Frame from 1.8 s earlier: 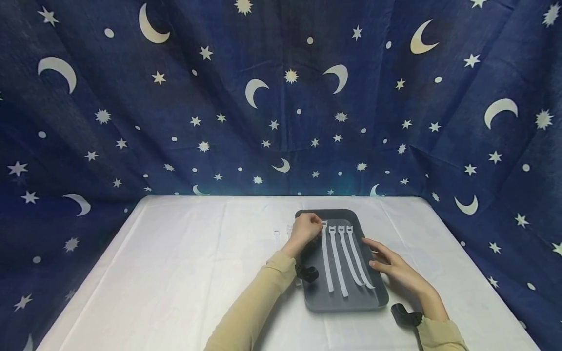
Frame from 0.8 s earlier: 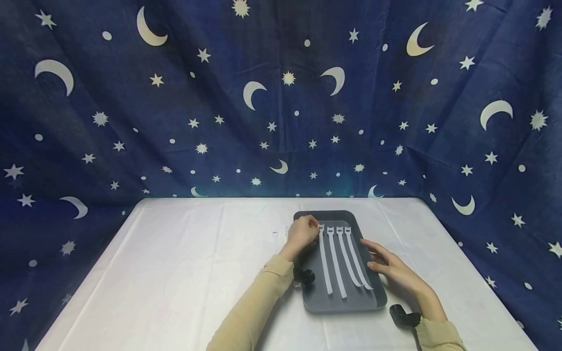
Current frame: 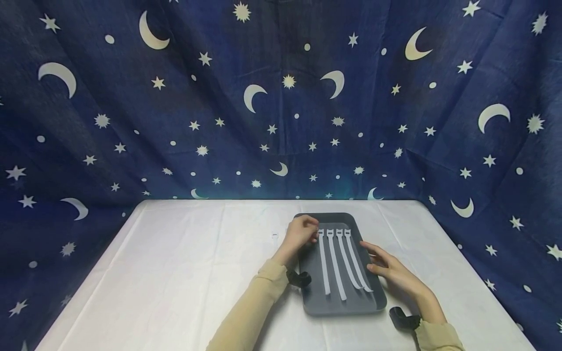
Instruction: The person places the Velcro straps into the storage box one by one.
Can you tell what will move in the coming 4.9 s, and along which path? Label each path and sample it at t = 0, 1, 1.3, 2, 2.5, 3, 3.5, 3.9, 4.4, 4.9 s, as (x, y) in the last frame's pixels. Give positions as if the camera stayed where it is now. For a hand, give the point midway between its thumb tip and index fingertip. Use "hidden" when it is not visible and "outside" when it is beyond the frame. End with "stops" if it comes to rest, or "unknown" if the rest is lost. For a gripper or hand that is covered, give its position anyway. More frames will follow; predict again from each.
left hand: (319, 227) (308, 225) (299, 225) (276, 225) (268, 225) (269, 229) (272, 232) stops

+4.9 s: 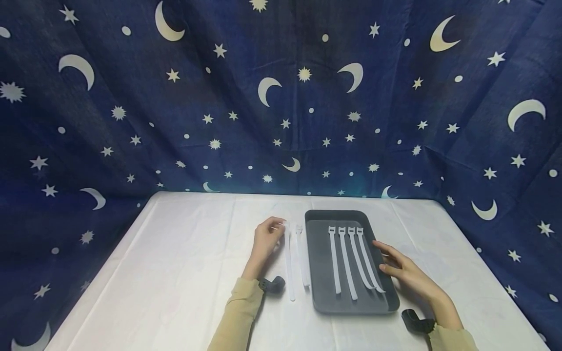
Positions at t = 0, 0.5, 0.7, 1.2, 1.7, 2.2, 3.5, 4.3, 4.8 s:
white Velcro strap: (290, 261) (290, 260) (290, 259) (291, 257) (292, 253) (300, 254) (315, 261) (329, 256) (329, 258)
left hand: (286, 225) (286, 224) (286, 223) (289, 220) (291, 216) (299, 216) (316, 219) (330, 217) (327, 221)

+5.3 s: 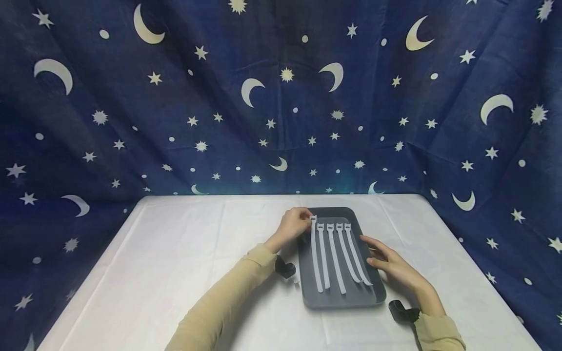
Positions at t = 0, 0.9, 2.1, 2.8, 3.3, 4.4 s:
left hand: (313, 221) (312, 223) (307, 219) (295, 219) (282, 214) (286, 222)

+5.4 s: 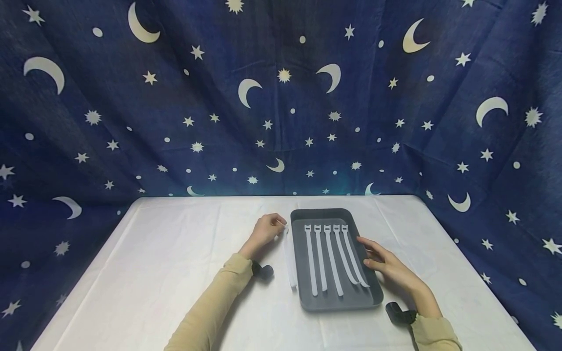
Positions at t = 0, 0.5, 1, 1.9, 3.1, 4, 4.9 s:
white Velcro strap: (290, 256) (289, 257) (289, 257) (290, 257) (302, 243) (301, 256) (301, 257)
left hand: (285, 227) (285, 224) (285, 222) (289, 217) (306, 201) (303, 219) (302, 225)

